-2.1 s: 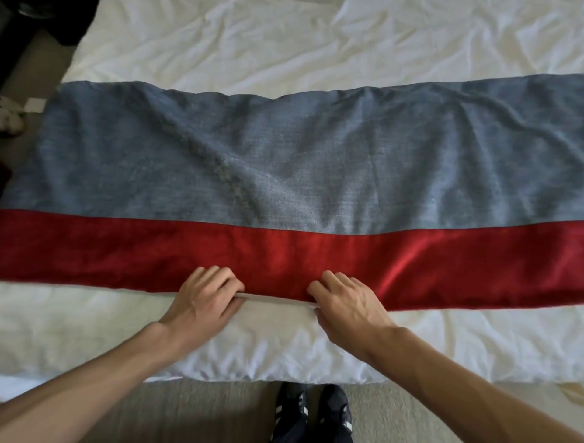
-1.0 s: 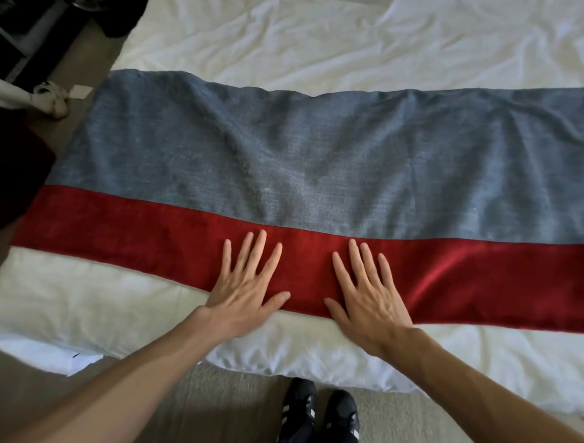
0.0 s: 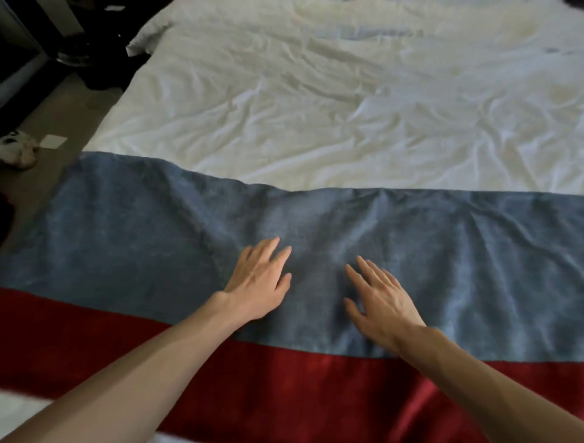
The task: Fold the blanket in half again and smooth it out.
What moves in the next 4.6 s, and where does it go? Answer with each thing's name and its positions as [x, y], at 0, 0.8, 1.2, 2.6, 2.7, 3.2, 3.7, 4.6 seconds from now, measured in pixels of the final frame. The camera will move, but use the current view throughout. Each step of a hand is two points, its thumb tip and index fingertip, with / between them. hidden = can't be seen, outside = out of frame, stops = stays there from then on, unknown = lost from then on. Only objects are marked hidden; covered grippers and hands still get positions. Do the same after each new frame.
grey-blue blanket with red stripe: [310, 297] [305, 267] [304, 263] [240, 276] [240, 276] [240, 276] [199, 277] [167, 306]
left hand: [290, 271]/[287, 242] [276, 184]/[269, 186] [268, 181]/[263, 177] [169, 276]/[170, 243] [156, 287]/[159, 251] [97, 354]/[111, 311] [52, 391]/[46, 393] [61, 369]/[68, 323]
right hand: [343, 299]/[347, 263] [357, 187]/[355, 188] [364, 186]/[363, 182] [212, 290]/[227, 259] [192, 297]/[209, 265] [120, 384]/[132, 335] [124, 403]/[110, 396] [96, 403]/[130, 346]

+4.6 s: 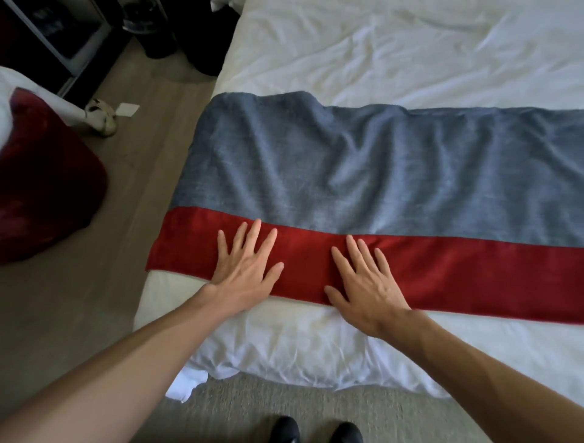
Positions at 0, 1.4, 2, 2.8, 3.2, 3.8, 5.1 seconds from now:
grey-blue blanket with red stripe: [383, 201] [370, 201] [355, 215] [355, 215] [355, 215] [340, 192] [330, 215]
left hand: [280, 260]/[273, 225] [300, 92]/[298, 85] [302, 101]/[295, 83] [223, 150]/[220, 134] [200, 214]/[203, 185] [172, 265]/[169, 261] [170, 166]/[178, 138]
right hand: [326, 283]/[337, 242] [380, 102]/[378, 93] [357, 109]/[366, 93] [262, 170]/[276, 146] [219, 227]/[226, 195] [208, 283]/[194, 274] [185, 182]/[200, 173]

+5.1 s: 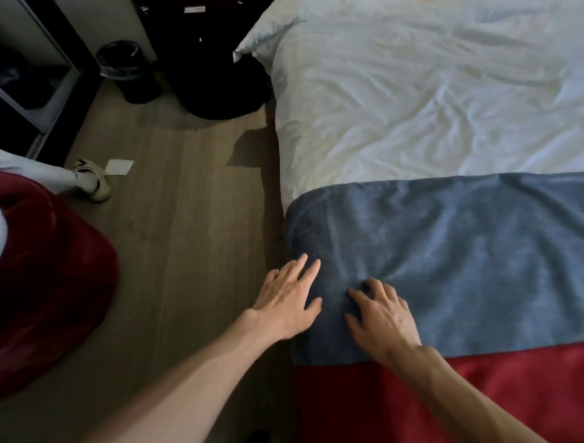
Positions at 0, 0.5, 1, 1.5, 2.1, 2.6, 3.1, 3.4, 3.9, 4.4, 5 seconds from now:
grey-blue blanket with red stripe: [443, 297] [443, 297] [414, 278] [423, 239] [423, 239] [423, 239] [464, 282] [466, 283] [471, 279] [464, 274] [459, 277]
left hand: [321, 295]/[316, 254] [309, 230]/[309, 207] [318, 187]/[312, 190] [334, 193]/[343, 174] [381, 234]/[402, 214] [369, 244]/[390, 229] [351, 202]/[365, 188] [349, 194]/[357, 191] [336, 196]/[341, 197] [316, 201]/[320, 200] [307, 206]/[311, 205]
right hand: [344, 312]/[347, 291] [355, 231]/[345, 216] [363, 181]/[358, 183] [355, 189]/[363, 175] [418, 291]/[454, 282] [396, 400]/[438, 417] outside outside outside outside/[340, 442] outside/[334, 441]

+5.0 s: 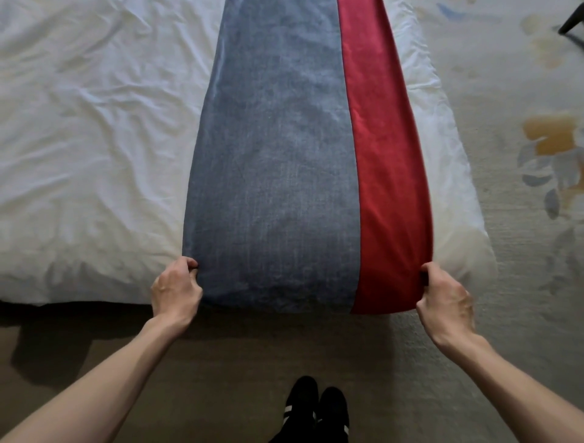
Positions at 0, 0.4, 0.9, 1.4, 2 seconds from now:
left hand: [195, 268]/[195, 264] [192, 239]/[173, 228] [185, 242]/[182, 247] [186, 249]/[183, 254] [233, 256]/[211, 220]
right hand: [435, 292]/[421, 271] [428, 251]/[441, 241] [433, 257]/[436, 254] [433, 263]/[437, 264] [387, 249]/[408, 216]

